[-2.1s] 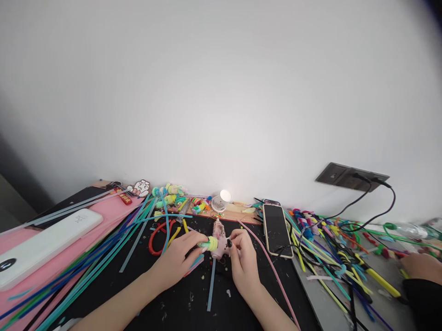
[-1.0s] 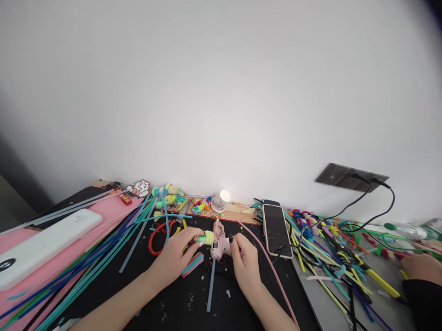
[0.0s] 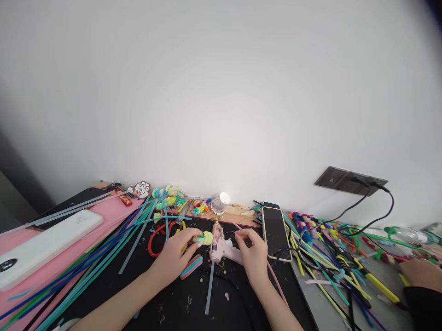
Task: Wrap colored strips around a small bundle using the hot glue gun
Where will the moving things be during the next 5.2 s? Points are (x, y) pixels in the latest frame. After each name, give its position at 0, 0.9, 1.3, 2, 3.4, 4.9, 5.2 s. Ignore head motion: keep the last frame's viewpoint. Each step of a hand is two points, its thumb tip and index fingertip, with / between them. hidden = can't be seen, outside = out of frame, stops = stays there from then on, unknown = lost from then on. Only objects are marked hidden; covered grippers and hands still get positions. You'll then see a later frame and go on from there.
yellow and green pipe cleaner bundle: (204, 238) (204, 239) (209, 247) (212, 249) (217, 240) (216, 242) (211, 245)
light blue pipe cleaner: hidden hidden hidden hidden hidden (148, 220) (163, 246)
left hand: (198, 240)/(202, 237) (196, 242)/(202, 239) (199, 248)/(206, 246) (201, 253)/(210, 249) (193, 235)/(194, 239) (167, 213)/(177, 204) (191, 238)/(202, 232)
right hand: (237, 232)/(236, 235) (248, 228)/(241, 226) (216, 256)/(214, 240) (219, 254)/(214, 246) (227, 247)/(224, 236) (224, 247)/(221, 238) (221, 253)/(217, 241)

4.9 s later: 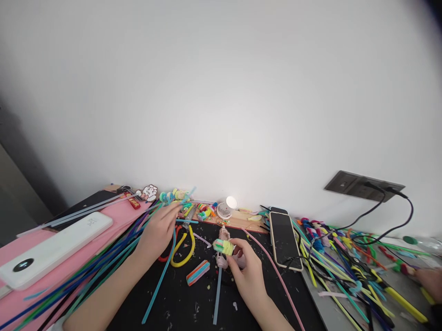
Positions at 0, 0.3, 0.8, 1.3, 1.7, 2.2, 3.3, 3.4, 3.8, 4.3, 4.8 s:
yellow and green pipe cleaner bundle: (224, 247) (219, 251) (217, 253) (219, 263) (204, 235) (215, 254) (212, 240) (210, 236) (204, 227) (205, 229) (206, 231)
light blue pipe cleaner: (156, 223) (171, 251) (175, 261) (194, 253) (213, 226) (214, 239) (243, 232) stops
left hand: (175, 216)/(184, 207) (199, 243)/(210, 237) (208, 253)/(213, 250) (211, 260)/(217, 259) (197, 235)/(202, 235) (205, 252)/(213, 253) (204, 242)/(207, 239) (203, 240)/(204, 235) (200, 231)/(200, 226) (201, 233)/(200, 230) (204, 236)/(201, 236)
right hand: (233, 253)/(229, 244) (229, 259)/(225, 246) (226, 267)/(224, 244) (244, 251)/(237, 230) (258, 239)/(262, 221) (241, 249)/(234, 226) (243, 258)/(238, 243) (240, 264)/(237, 247) (236, 263)/(232, 249) (230, 259)/(227, 257) (228, 259)/(226, 258)

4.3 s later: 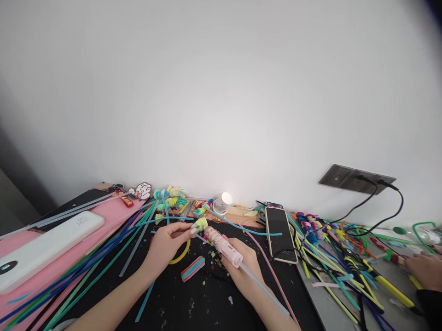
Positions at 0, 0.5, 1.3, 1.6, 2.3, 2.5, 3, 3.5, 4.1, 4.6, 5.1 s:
yellow and green pipe cleaner bundle: (200, 225) (201, 227) (200, 226) (199, 226) (199, 225) (199, 225) (199, 225) (193, 217) (192, 217) (196, 220) (197, 220)
pink hot glue gun: (222, 246) (220, 246) (220, 246) (220, 246) (219, 247) (219, 247) (219, 247) (221, 245) (219, 257) (216, 255) (216, 255)
left hand: (195, 229)/(195, 227) (198, 232)/(195, 233) (195, 230)/(194, 231) (195, 229)/(194, 231) (196, 228)/(195, 232) (197, 227)/(195, 233) (196, 226)/(194, 233) (187, 220)/(186, 224) (187, 220)/(185, 223) (192, 223)/(190, 226) (193, 224)/(191, 227)
right hand: (225, 254)/(222, 252) (223, 254)/(221, 254) (222, 256)/(222, 256) (222, 256)/(223, 257) (224, 256)/(223, 258) (223, 256)/(225, 260) (222, 256)/(225, 259) (226, 253)/(224, 248) (233, 266)/(223, 251) (239, 239)/(233, 232) (237, 239)/(230, 230)

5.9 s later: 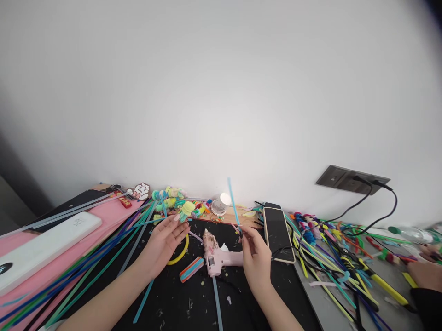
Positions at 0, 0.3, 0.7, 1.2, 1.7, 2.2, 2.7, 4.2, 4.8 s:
yellow and green pipe cleaner bundle: (186, 211) (188, 215) (189, 216) (188, 219) (197, 249) (199, 244) (203, 229) (211, 242) (212, 243)
light blue pipe cleaner: (238, 226) (215, 249) (214, 255) (195, 283) (170, 290) (190, 295) (239, 290) stops
left hand: (180, 218)/(176, 218) (181, 221)/(179, 220) (183, 223)/(179, 224) (182, 225)/(183, 226) (188, 246)/(192, 248) (188, 241)/(192, 238) (198, 234)/(196, 233) (206, 252)/(199, 251) (208, 254)/(198, 248)
right hand: (245, 237)/(238, 229) (223, 254)/(213, 250) (218, 257)/(211, 251) (208, 270)/(199, 273) (208, 275)/(195, 252) (222, 250)/(214, 241) (220, 246)/(223, 245) (215, 251)/(219, 260) (216, 252)/(221, 255)

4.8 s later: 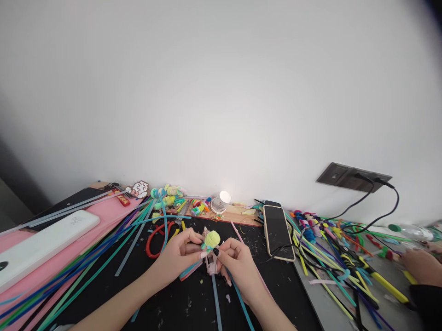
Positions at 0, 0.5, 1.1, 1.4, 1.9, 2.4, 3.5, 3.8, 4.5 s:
left hand: (207, 253)/(197, 246) (209, 250)/(198, 246) (207, 247)/(198, 244) stops

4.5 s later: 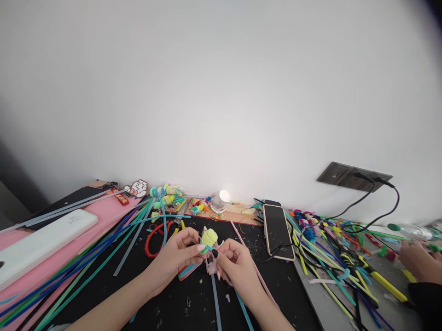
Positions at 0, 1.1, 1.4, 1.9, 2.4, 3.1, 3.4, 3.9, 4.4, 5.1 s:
yellow and green pipe cleaner bundle: (208, 240) (209, 241) (209, 241) (204, 235) (205, 243) (213, 279) (214, 277) (210, 254) (207, 244) (209, 242)
light blue pipe cleaner: (239, 296) (238, 298) (238, 298) (235, 289) (235, 288) (240, 294) (242, 294) (204, 258) (204, 248) (206, 248)
left hand: (206, 245)/(198, 242) (207, 244)/(200, 242) (206, 243)/(199, 242) (200, 236)/(200, 232) (200, 245)/(205, 244) (210, 281)/(201, 269) (208, 285)/(202, 275) (206, 261)/(200, 264) (205, 253)/(193, 252) (207, 251)/(193, 246)
right hand: (212, 250)/(219, 258) (211, 254)/(219, 262) (211, 254)/(219, 260) (212, 252)/(216, 256) (211, 253)/(216, 260) (212, 257)/(214, 255) (217, 258)/(214, 257) (216, 257)/(207, 258) (214, 260)/(205, 261) (215, 256)/(211, 263)

